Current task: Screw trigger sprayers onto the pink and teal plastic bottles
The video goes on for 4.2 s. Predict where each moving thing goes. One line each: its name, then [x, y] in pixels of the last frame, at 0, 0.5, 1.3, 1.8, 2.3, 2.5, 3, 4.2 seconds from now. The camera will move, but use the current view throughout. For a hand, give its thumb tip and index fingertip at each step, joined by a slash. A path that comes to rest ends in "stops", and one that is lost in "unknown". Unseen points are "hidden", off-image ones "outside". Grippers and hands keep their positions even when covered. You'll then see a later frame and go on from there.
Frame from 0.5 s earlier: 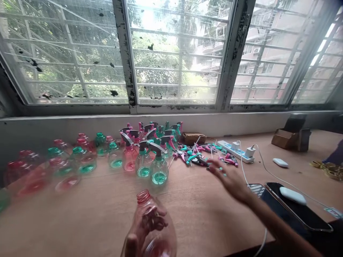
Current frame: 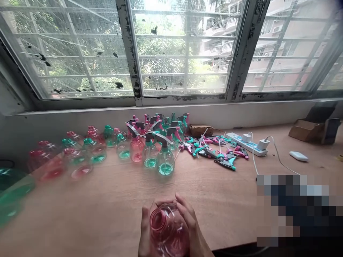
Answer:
pink translucent plastic bottle: [169, 231] [165, 233] [166, 234] [165, 233] [175, 209] [177, 211] [182, 217] [185, 221]
left hand: [149, 204]/[167, 202] [148, 203]/[163, 205] [140, 201]/[166, 204] [140, 197]/[166, 205] [183, 230]/[169, 186] [181, 230]/[171, 189] [192, 243]/[188, 205] [190, 246]/[185, 205]
right hand: [163, 256]/[178, 205] outside/[174, 208] outside/[172, 214] outside/[172, 210] [208, 212]/[201, 192] [202, 220]/[197, 194] [209, 239]/[189, 227] [214, 231]/[196, 231]

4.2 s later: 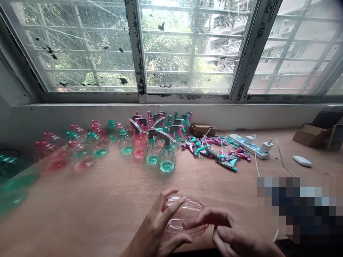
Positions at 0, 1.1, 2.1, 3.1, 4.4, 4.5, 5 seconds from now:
pink translucent plastic bottle: [185, 217] [187, 217] [186, 215] [176, 219] [179, 216] [181, 217] [184, 210]
pink and dark grey trigger sprayer: hidden hidden hidden [233, 152] [245, 209] [228, 214] [222, 210]
left hand: [189, 242]/[185, 201] [192, 247]/[189, 205] [192, 242]/[182, 195] [163, 202]/[174, 197] [181, 239]/[171, 196] [183, 243]/[173, 195] [175, 228]/[166, 188]
right hand: [215, 229]/[195, 227] [211, 226]/[203, 237] [217, 230]/[205, 227] [229, 153]/[229, 150] [238, 210]/[232, 193] [222, 212]/[216, 202] [215, 202]/[210, 204]

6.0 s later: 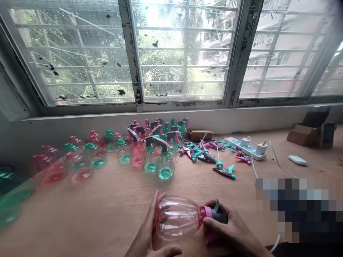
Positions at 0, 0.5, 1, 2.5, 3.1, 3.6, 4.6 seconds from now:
left hand: [173, 239]/[155, 191] [173, 241]/[158, 192] [172, 247]/[160, 193] [171, 249]/[161, 195] [170, 252]/[159, 194] [171, 252]/[159, 193] [173, 240]/[164, 193]
right hand: [203, 219]/[204, 217] [207, 224]/[206, 215] [210, 224]/[206, 213] [208, 224]/[205, 213] [208, 227]/[205, 215] [208, 226]/[205, 216] [207, 224]/[204, 212]

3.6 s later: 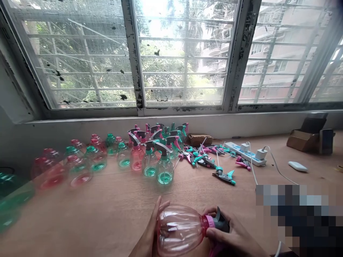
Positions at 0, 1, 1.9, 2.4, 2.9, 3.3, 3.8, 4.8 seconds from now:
left hand: outside/[159, 199] [172, 246]/[163, 198] [171, 254]/[160, 199] [167, 253]/[160, 202] [168, 253]/[160, 202] [169, 251]/[156, 198] [171, 251]/[160, 199] [169, 256]/[160, 200]

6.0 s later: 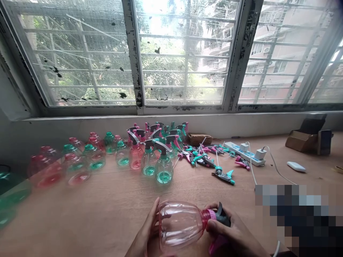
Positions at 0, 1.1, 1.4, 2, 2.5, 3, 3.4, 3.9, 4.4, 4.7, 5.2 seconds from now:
left hand: [170, 256]/[160, 199] [171, 251]/[161, 199] outside/[159, 199] [168, 256]/[162, 200] [170, 256]/[161, 200] [171, 252]/[159, 197] [169, 240]/[161, 197] outside/[161, 199] outside/[161, 201] stops
right hand: [208, 222]/[205, 215] [209, 227]/[206, 218] [208, 230]/[205, 218] [208, 231]/[206, 220] [208, 229]/[205, 219] stops

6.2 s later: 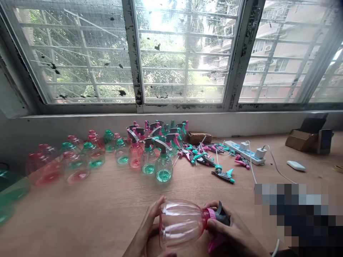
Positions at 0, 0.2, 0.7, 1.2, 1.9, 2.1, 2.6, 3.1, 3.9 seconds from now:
left hand: [171, 250]/[163, 198] [170, 251]/[157, 197] [171, 255]/[159, 197] [171, 252]/[158, 196] [168, 251]/[159, 199] [170, 248]/[160, 197] [171, 250]/[160, 197] [170, 251]/[161, 198] outside/[159, 199]

